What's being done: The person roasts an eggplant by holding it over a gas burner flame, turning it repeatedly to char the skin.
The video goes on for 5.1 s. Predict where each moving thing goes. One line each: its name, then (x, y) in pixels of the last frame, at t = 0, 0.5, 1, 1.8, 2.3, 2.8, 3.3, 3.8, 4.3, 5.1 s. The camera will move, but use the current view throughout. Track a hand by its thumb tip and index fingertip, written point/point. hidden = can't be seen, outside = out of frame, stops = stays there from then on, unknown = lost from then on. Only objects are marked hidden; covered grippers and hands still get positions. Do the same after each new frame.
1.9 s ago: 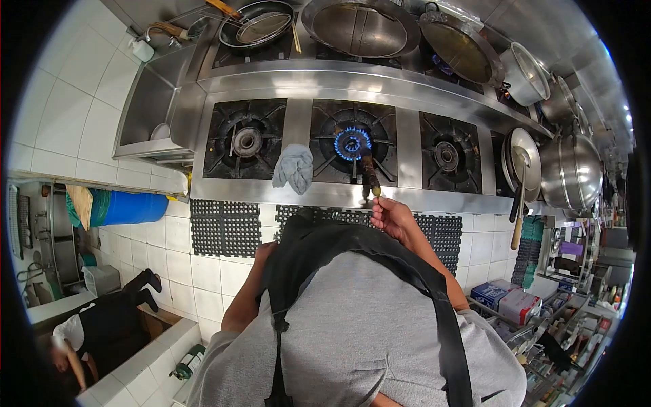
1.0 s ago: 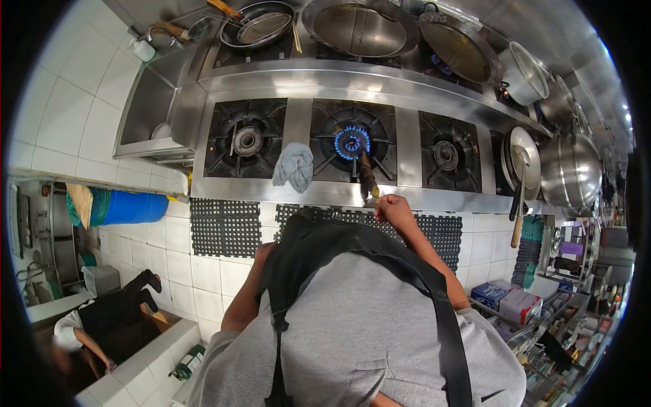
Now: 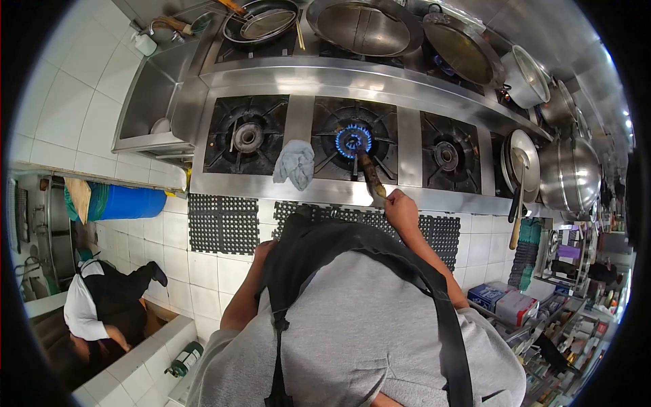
charred eggplant: (370, 174) (369, 173) (374, 163) (371, 162) (370, 147) (370, 137) (368, 138) (369, 145) (369, 153) (370, 154)
right hand: (388, 200)/(392, 199) (384, 199)/(380, 204) (390, 185)/(389, 186) (391, 180)/(390, 184) (392, 149)/(390, 151) (387, 149)/(386, 151) (387, 152)/(385, 154) (386, 161)/(384, 163) (386, 171)/(384, 171) (386, 171)/(385, 172)

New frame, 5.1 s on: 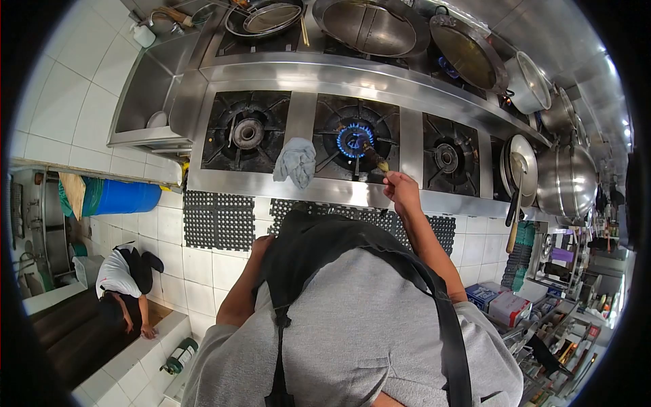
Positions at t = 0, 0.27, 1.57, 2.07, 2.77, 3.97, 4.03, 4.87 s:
right hand: (390, 173)/(388, 174) (390, 173)/(388, 175) (389, 175)/(387, 176) (392, 173)/(390, 174) (393, 167)/(388, 171) (397, 173)/(388, 175) (396, 174)/(388, 174) (400, 167)/(397, 163)

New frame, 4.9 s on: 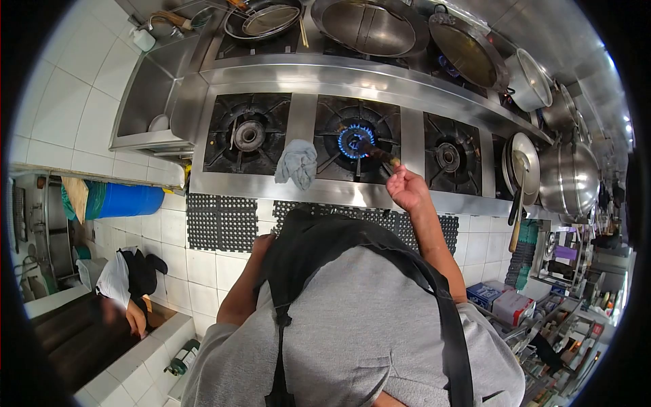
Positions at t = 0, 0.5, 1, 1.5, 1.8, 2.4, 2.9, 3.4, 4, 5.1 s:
charred eggplant: (380, 154) (382, 153) (380, 151) (374, 152) (372, 155) (373, 167) (374, 169) (365, 140) (373, 132) (357, 138)
right hand: (402, 168)/(398, 163) (406, 163)/(405, 158) (405, 159)/(403, 155) (395, 159)/(390, 158) (391, 168)/(386, 172) (393, 190)/(395, 194) (396, 181)/(399, 182) (391, 138)/(391, 143) (394, 147)/(392, 150) (381, 156)/(380, 158)

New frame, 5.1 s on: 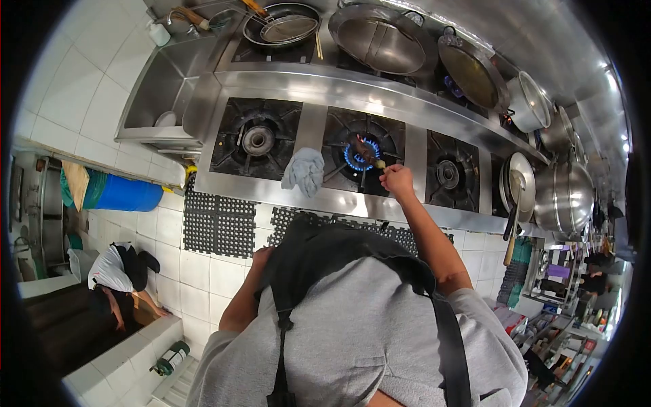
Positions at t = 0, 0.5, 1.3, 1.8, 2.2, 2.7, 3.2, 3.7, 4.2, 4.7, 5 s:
charred eggplant: (364, 151) (367, 159) (367, 159) (367, 159) (367, 162) stops
left hand: (273, 251)/(274, 249) (272, 244)/(270, 245) stops
right hand: (386, 168)/(385, 171) (388, 186)/(390, 183) (387, 185)/(384, 190) (387, 185)/(381, 189) (386, 187)/(381, 190) (383, 193)/(385, 196) (388, 184)/(387, 189) (391, 184)/(387, 188) (391, 186)/(387, 191) stops

